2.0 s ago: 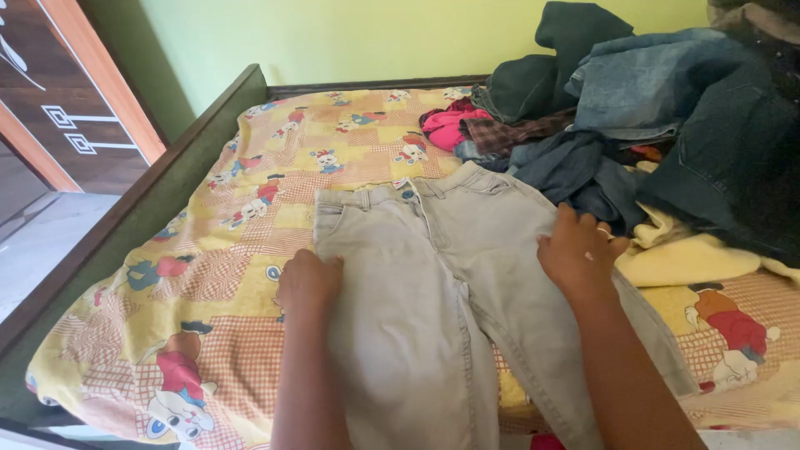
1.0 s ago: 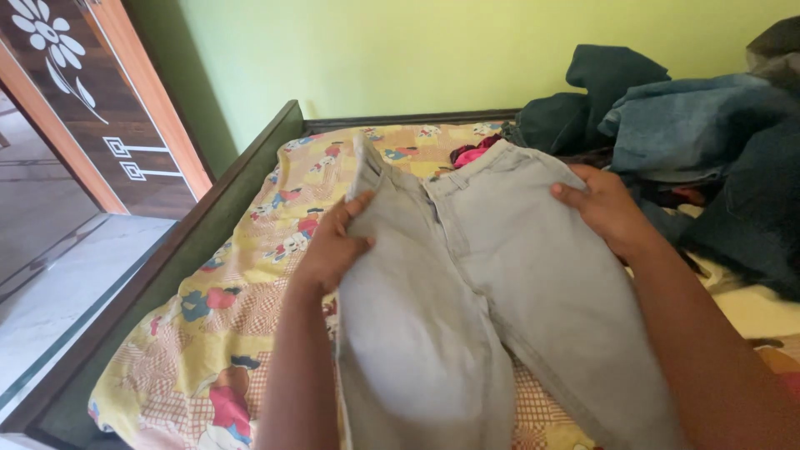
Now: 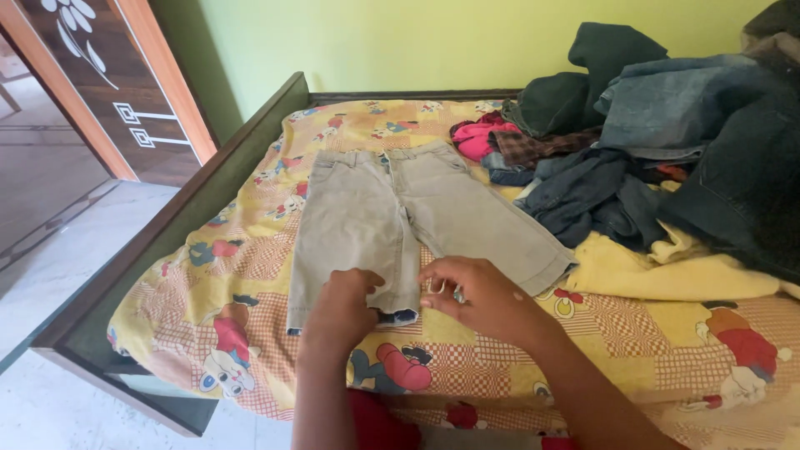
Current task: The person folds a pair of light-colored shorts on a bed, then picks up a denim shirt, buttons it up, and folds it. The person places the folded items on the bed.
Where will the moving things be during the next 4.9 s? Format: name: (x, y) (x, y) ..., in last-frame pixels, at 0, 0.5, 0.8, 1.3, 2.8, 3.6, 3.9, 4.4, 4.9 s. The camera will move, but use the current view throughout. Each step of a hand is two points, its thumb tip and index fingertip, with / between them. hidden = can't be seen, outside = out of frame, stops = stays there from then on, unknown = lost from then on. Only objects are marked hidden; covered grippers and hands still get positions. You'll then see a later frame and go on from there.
left hand: (369, 314)/(379, 282) (400, 274)/(399, 267) (400, 281)/(403, 274) (406, 272)/(401, 261) (352, 277)/(349, 250) (414, 293)/(385, 269) (441, 291)/(453, 270) (403, 280)/(399, 254) (483, 292)/(481, 264)
right hand: (423, 306)/(421, 285) (417, 275)/(417, 252) (427, 294)/(426, 253) (418, 270)/(416, 257) (395, 362)/(389, 351) (460, 280)/(460, 270) (468, 312)/(479, 289) (508, 267)/(500, 253) (496, 253)/(492, 245)

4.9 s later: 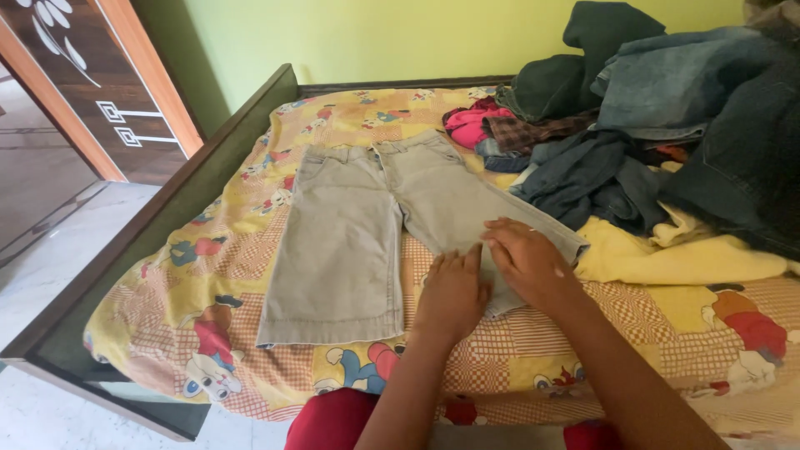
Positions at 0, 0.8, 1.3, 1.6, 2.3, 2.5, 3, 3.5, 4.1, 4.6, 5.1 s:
light grey shorts: (400, 219) (401, 219) (399, 209) (403, 209) (400, 191) (403, 190) (400, 192) (404, 182) (455, 219) (567, 244) (418, 219)
left hand: (484, 279)/(481, 251) (474, 290)/(459, 261) (267, 282)/(238, 289) (286, 271)/(265, 275) (441, 219)/(436, 203) (439, 217)/(435, 198) (440, 223)/(431, 192) (418, 237)/(413, 182) (383, 218)/(405, 180) (369, 272)/(390, 206) (266, 179)/(251, 133)
right hand: (495, 239)/(492, 231) (465, 271)/(468, 240) (559, 241)/(583, 234) (546, 215)/(565, 207) (451, 212)/(445, 181) (449, 214)/(446, 177) (450, 218)/(449, 183) (455, 210)/(458, 179) (544, 197)/(531, 170) (732, 212)/(736, 200) (669, 174)/(668, 135)

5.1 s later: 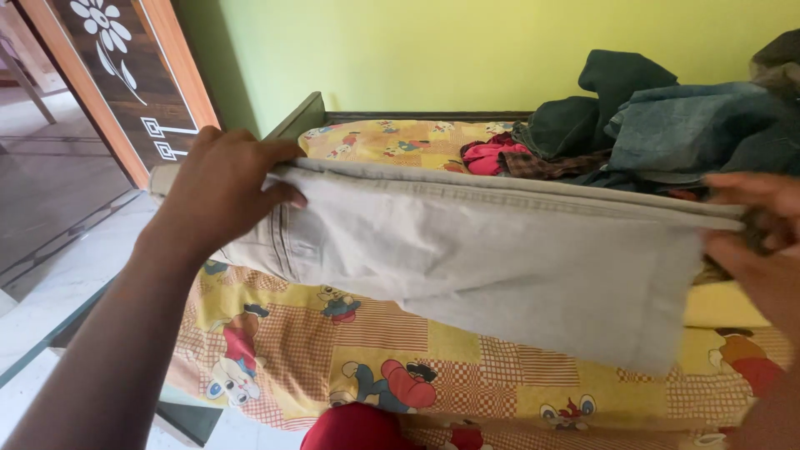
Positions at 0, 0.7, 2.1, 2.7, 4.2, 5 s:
light grey shorts: (444, 250) (363, 287) (382, 294) (382, 294) (367, 286) (337, 286)
left hand: (311, 205)/(302, 165) (275, 334)/(278, 318) (385, 273)/(374, 247) (171, 274)/(157, 269) (416, 259)/(435, 254) (370, 278)/(369, 234)
right hand: (677, 224)/(676, 188) (544, 333)/(512, 316) (475, 294)/(499, 271) (474, 298)/(496, 276) (474, 254)/(490, 229) (445, 327)/(417, 271)

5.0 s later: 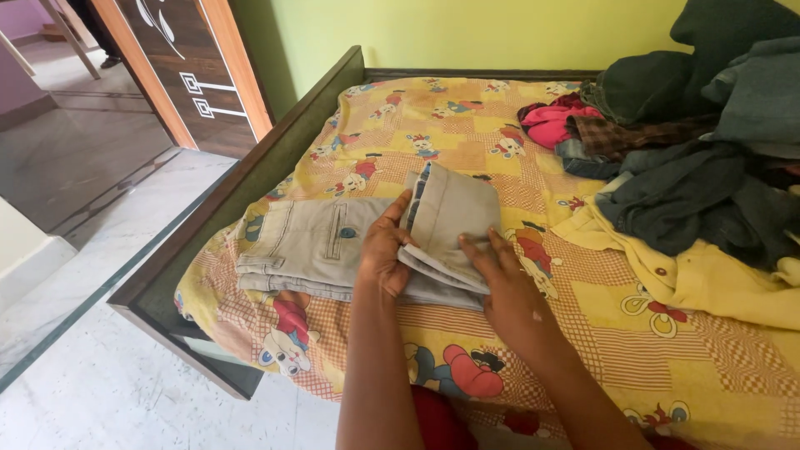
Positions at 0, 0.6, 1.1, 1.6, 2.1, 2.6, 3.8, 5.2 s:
light grey shorts: (375, 247) (373, 250) (372, 247) (366, 247) (366, 248) (365, 254) (453, 243) (489, 204)
left hand: (412, 241)/(411, 194) (443, 194)/(412, 187) (429, 184)/(429, 170) (489, 194)/(487, 188) (483, 180)/(472, 170) (491, 214)/(476, 208) (500, 254)/(464, 226) (419, 201)/(459, 205)
right hand: (493, 297)/(464, 236) (487, 301)/(485, 287) (485, 298)/(469, 284) (485, 310)/(471, 295) (483, 313)/(471, 305) (491, 306)/(472, 279) (566, 236)/(578, 244) (462, 278)/(459, 233)

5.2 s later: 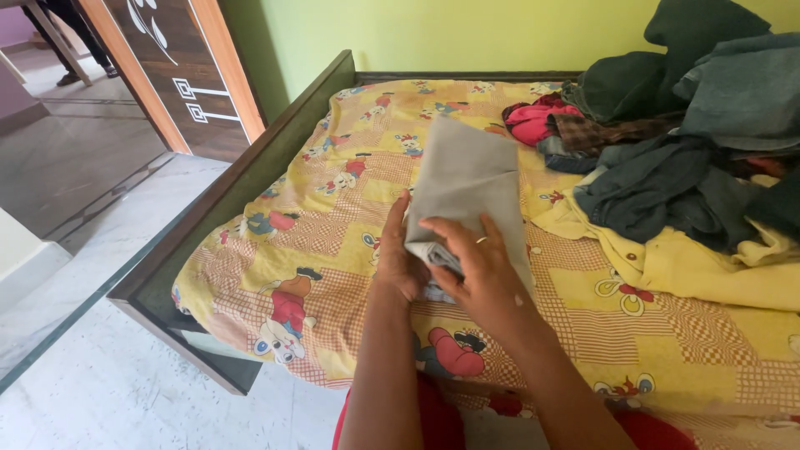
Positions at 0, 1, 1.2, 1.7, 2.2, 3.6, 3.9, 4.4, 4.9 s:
light grey shorts: (465, 200) (543, 253) (544, 251) (492, 233) (491, 258) (497, 253) (496, 248) (517, 246) (535, 249)
left hand: (397, 196)/(436, 201) (428, 235)/(393, 246) (441, 240)/(397, 243) (333, 237)/(312, 231) (322, 247)/(306, 245) (371, 250)/(354, 213) (379, 243)/(373, 194) (439, 248)/(458, 190) (516, 270)/(521, 240)
right hand: (435, 266)/(430, 223) (568, 322)/(574, 245) (575, 295)/(584, 243) (676, 234)/(688, 221) (466, 201)/(455, 192) (444, 193)/(416, 191) (445, 193)/(418, 192) (510, 161)/(465, 171) (492, 181)/(515, 158)

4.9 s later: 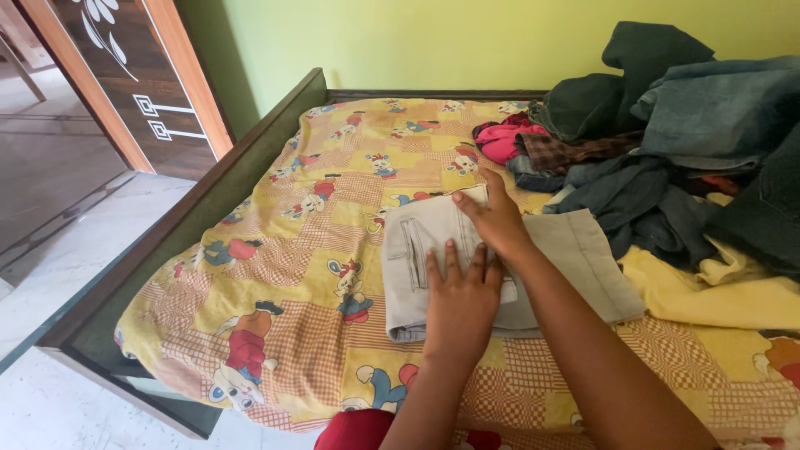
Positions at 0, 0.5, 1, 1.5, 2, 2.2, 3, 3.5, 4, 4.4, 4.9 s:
light grey shorts: (500, 265) (502, 277) (502, 277) (499, 279) (497, 279) (495, 281) (495, 276) (488, 276) (498, 266) (409, 285) (392, 298)
left hand: (483, 287)/(487, 256) (524, 356)/(490, 282) (510, 343)/(488, 284) (404, 332)/(417, 289) (397, 333)/(405, 310) (391, 348)/(402, 318) (449, 286)/(398, 244) (391, 262)/(357, 242) (443, 225)/(440, 236) (355, 240)/(339, 222) (340, 258)/(303, 220)
right hand: (457, 197)/(479, 174) (457, 229)/(463, 221) (379, 260)/(368, 246) (384, 255)/(374, 228) (389, 253)/(372, 232) (390, 252)/(374, 234) (418, 226)/(422, 216) (470, 221)/(479, 201) (475, 247)/(447, 250) (401, 273)/(365, 282) (367, 257)/(338, 267)

